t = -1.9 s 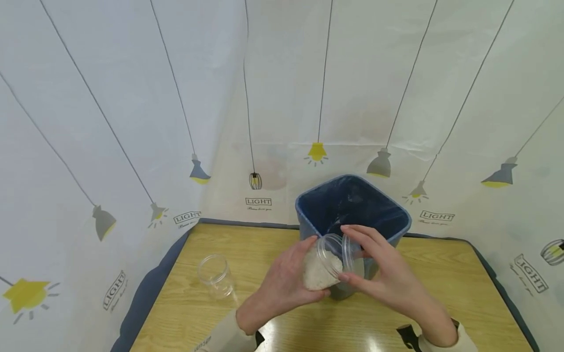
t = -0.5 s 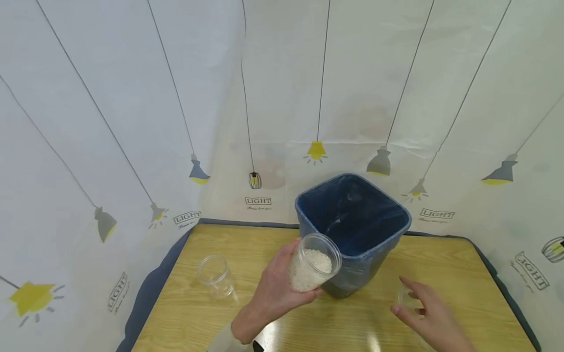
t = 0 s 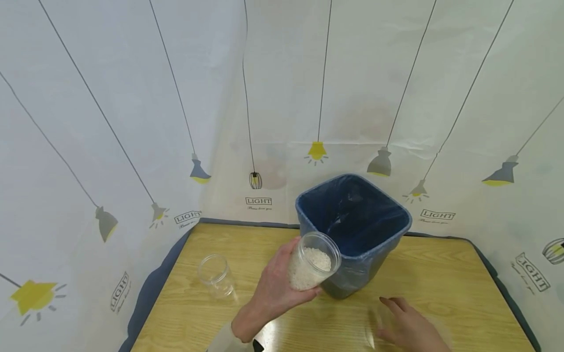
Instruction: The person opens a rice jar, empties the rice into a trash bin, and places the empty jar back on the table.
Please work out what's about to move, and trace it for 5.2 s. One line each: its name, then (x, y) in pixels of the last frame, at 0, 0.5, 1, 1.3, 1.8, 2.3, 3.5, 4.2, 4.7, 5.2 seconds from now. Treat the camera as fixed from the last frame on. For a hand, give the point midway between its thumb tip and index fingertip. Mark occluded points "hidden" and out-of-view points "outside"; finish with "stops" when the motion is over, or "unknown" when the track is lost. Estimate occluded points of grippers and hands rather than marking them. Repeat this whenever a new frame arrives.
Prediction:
clear plastic rice jar: (313, 261) (312, 261) (311, 261) (311, 260) (308, 259) (305, 258) (295, 246) (299, 223) (301, 219) (303, 217)
clear plastic jar lid: (382, 324) (384, 329) (384, 330) (385, 329) (386, 330) stops
left hand: (310, 259) (309, 259) (309, 259) (308, 258) (306, 257) (304, 256) (293, 244) (295, 224) (298, 218) (300, 217)
right hand: (373, 308) (370, 323) (370, 326) (369, 324) (374, 304) (399, 248) (397, 219) unknown

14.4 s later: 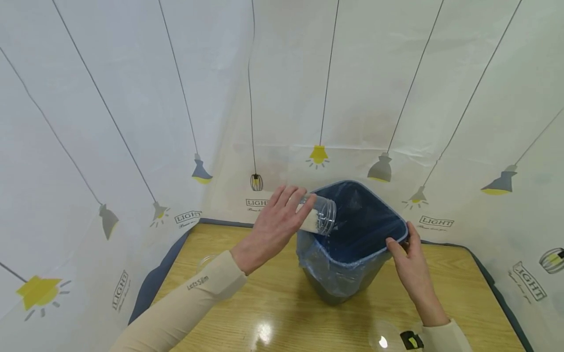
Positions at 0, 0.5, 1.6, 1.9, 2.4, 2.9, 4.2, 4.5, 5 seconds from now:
clear plastic rice jar: (314, 213) (316, 213) (317, 211) (319, 211) (320, 213) (325, 217) (328, 212) (324, 211) (313, 206)
left hand: (302, 204) (304, 205) (307, 206) (308, 204) (309, 203) (317, 204) (313, 204) (310, 203) (303, 206)

